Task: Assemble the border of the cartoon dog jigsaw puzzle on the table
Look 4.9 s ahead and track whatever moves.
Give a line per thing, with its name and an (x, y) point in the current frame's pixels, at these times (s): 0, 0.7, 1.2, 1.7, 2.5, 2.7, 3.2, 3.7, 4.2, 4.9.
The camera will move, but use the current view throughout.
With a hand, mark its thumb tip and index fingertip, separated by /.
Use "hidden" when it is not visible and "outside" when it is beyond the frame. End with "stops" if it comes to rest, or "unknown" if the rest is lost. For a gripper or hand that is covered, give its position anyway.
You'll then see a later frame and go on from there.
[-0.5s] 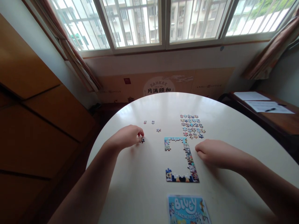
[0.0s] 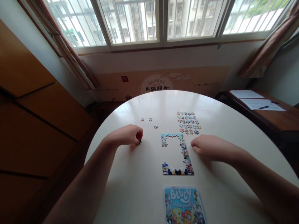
small dark patterned jigsaw piece: (140, 141) (168, 140) (169, 143) (167, 146) (163, 148) stops
left hand: (137, 143)/(138, 142) (168, 143)/(168, 137) (168, 143)/(167, 139) (162, 139)/(155, 141) (162, 143)/(155, 143) (163, 143)/(155, 143) (163, 142)/(154, 143) (164, 146)/(154, 144) (165, 144)/(153, 144) (159, 137)/(149, 141)
right hand: (196, 148)/(199, 155) (177, 142)/(171, 141) (172, 145)/(170, 148) (171, 147)/(170, 151) (167, 149)/(165, 152) (166, 149)/(165, 152) (167, 150)/(166, 151) (171, 148)/(167, 150) (184, 141)/(180, 143) (197, 148)/(201, 150)

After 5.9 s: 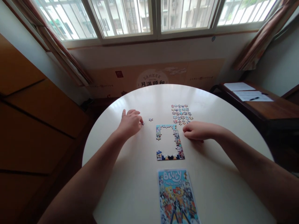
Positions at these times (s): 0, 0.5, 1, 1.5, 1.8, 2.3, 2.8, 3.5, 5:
small blue jigsaw piece: (143, 121) (141, 131) (142, 131) (141, 131) (147, 133) (156, 140) (158, 140) (160, 141) (160, 150)
left hand: (140, 124)/(142, 125) (138, 130)/(144, 129) (138, 132)/(141, 132) (138, 134)/(139, 133) (144, 135)/(145, 135) (155, 143)/(155, 141) (155, 142)/(154, 141) (156, 143)/(155, 141) (155, 151)/(148, 151)
right hand: (189, 139)/(193, 139) (188, 139)/(192, 139) (188, 138)/(192, 139) (188, 138)/(192, 139) (189, 138)/(192, 140) (175, 137)/(174, 140) (166, 141)/(162, 142) (166, 141)/(165, 143) (164, 151)/(168, 153)

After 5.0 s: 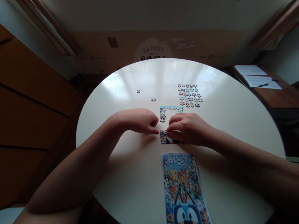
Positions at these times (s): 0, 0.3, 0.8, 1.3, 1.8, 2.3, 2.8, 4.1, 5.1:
small pinkish jigsaw piece: (138, 91) (138, 91) (138, 91) (138, 91) (138, 91) (138, 91) (138, 91) (167, 106) (169, 115)
left hand: (158, 133)/(150, 132) (161, 134)/(150, 133) (163, 138)/(151, 134) (162, 132)/(150, 132) (162, 133)/(150, 131) (163, 133)/(151, 131) (140, 96)/(134, 98) (167, 105)/(165, 99) (168, 120)/(170, 113)
right hand: (168, 133)/(171, 135) (169, 133)/(171, 135) (169, 133)/(171, 135) (168, 133)/(170, 135) (169, 133)/(170, 135) (167, 139)/(167, 139) (164, 138)/(171, 141) (172, 115)/(171, 115) (174, 117)/(171, 120)

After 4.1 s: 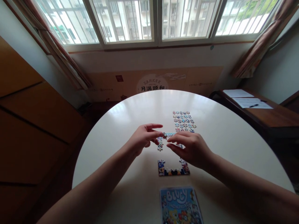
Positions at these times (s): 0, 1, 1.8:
small pinkish jigsaw piece: (164, 136) (167, 144) (163, 151)
left hand: (164, 135)/(163, 128) (167, 150)/(168, 141) (159, 140)/(155, 140)
right hand: (169, 145)/(168, 144) (171, 147)/(169, 149) (167, 151)/(164, 154)

